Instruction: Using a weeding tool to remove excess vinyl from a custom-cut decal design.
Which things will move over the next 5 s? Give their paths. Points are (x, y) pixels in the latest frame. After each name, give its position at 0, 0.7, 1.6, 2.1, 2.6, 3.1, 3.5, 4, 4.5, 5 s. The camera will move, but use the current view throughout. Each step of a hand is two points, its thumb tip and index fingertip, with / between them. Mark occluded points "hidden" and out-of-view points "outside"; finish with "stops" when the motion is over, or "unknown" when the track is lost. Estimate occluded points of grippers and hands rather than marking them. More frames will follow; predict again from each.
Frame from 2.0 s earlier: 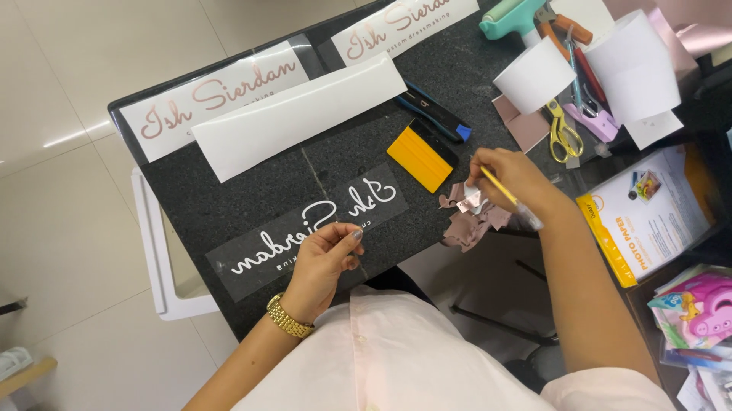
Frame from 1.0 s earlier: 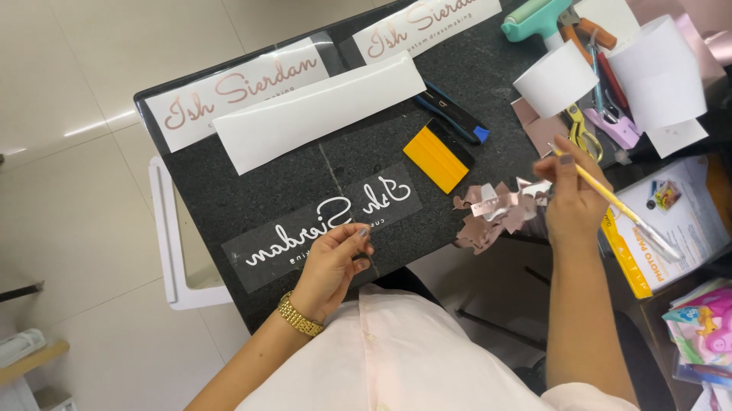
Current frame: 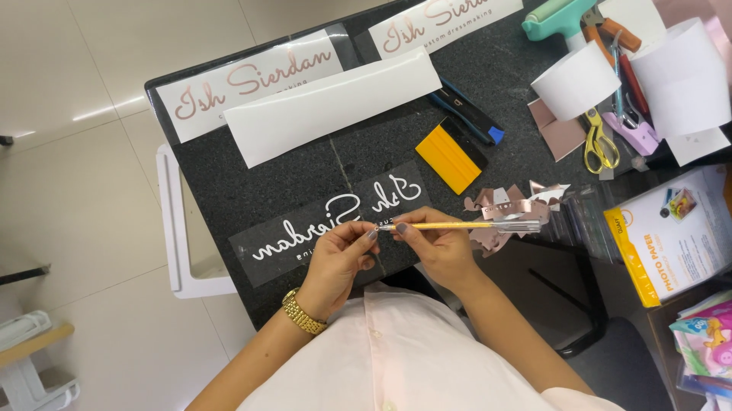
yellow weeding pen with clear cap: (457, 226) (434, 276) (432, 237) (431, 239) (430, 239) (432, 218) (426, 209) (432, 207) stops
left hand: (377, 235)/(381, 230) (369, 245)/(373, 234) (355, 235)/(357, 217) (355, 237)/(358, 220) (355, 238)/(359, 222) (356, 236)/(362, 226) (358, 238)/(363, 232) (356, 237)/(363, 232) (355, 235)/(358, 222) (356, 237)/(357, 222)
right hand: (395, 225)/(393, 221) (386, 241)/(382, 235) (382, 230)/(384, 226) (380, 230)/(382, 227) (379, 230)/(383, 228) (380, 222)/(384, 225) stops

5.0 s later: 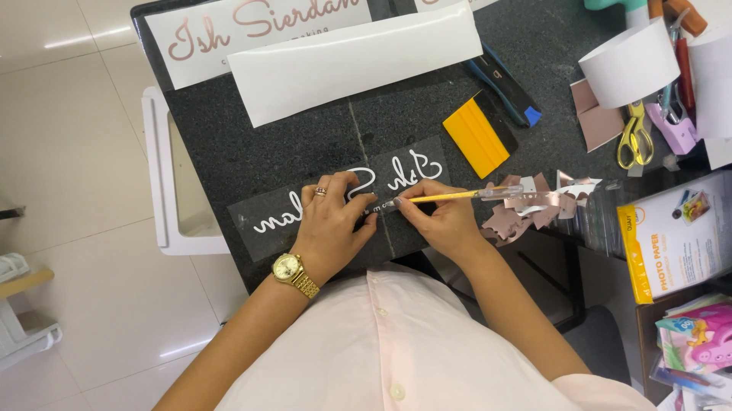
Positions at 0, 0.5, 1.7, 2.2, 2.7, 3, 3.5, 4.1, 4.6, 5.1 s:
yellow weeding pen with clear cap: (455, 196) (456, 197) (457, 199) (486, 177) (480, 224) (441, 263) (435, 262) (436, 262) (457, 239) (457, 249)
left hand: (369, 215)/(371, 200) (369, 215)/(371, 200) (369, 215)/(375, 201) (370, 218)/(376, 209) (373, 216)/(382, 202) (375, 217)/(383, 198) (376, 216)/(382, 196) (375, 216)/(383, 210) (372, 213)/(387, 203) (374, 214)/(383, 211)
right hand: (398, 200)/(401, 200) (398, 199)/(401, 199) (399, 202)/(402, 202) (448, 172)/(448, 177) (423, 207)/(424, 199) (396, 219)/(404, 225) (396, 218)/(403, 226) (398, 218)/(403, 225) (433, 193)/(432, 189) (431, 204)/(426, 200)

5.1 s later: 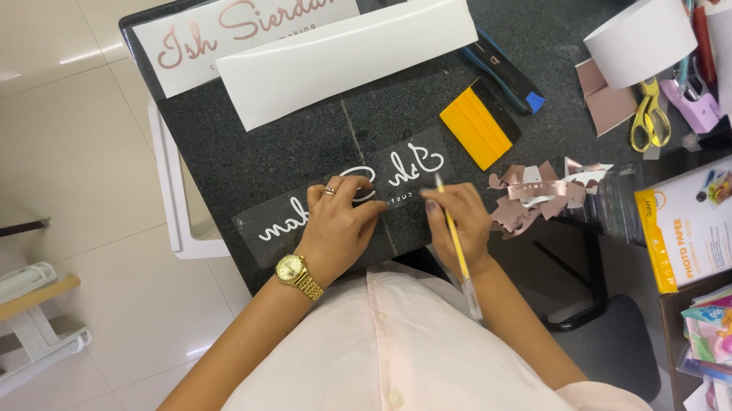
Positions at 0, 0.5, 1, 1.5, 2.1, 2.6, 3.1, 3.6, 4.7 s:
yellow weeding pen with clear cap: (457, 245) (439, 259) (436, 262) (436, 259) (453, 255) (454, 261) (443, 253) stops
clear decal sheet with white mirrored lettering: (343, 196) (343, 196) (343, 196) (343, 199) (350, 194) (366, 186) stops
left hand: (371, 213)/(381, 209) (372, 214)/(382, 209) (373, 213)/(378, 194) (374, 214)/(377, 195) (367, 209)/(383, 188) (381, 203)/(386, 192) (380, 204)/(385, 192) (382, 203)/(382, 203) (385, 205)/(386, 202)
right hand: (429, 200)/(423, 195) (400, 221)/(401, 223) (396, 222)/(400, 226) (398, 222)/(398, 223) (411, 216)/(415, 212) (408, 215)/(415, 221) (400, 209)/(406, 215) stops

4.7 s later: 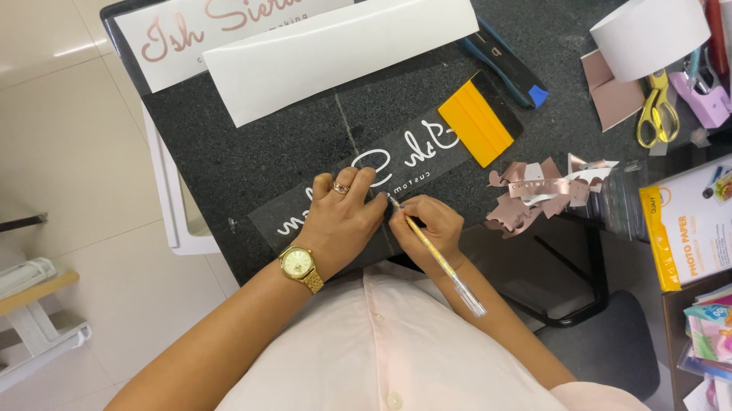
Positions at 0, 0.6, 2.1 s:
yellow weeding pen with clear cap: (436, 255) (438, 254) (452, 237)

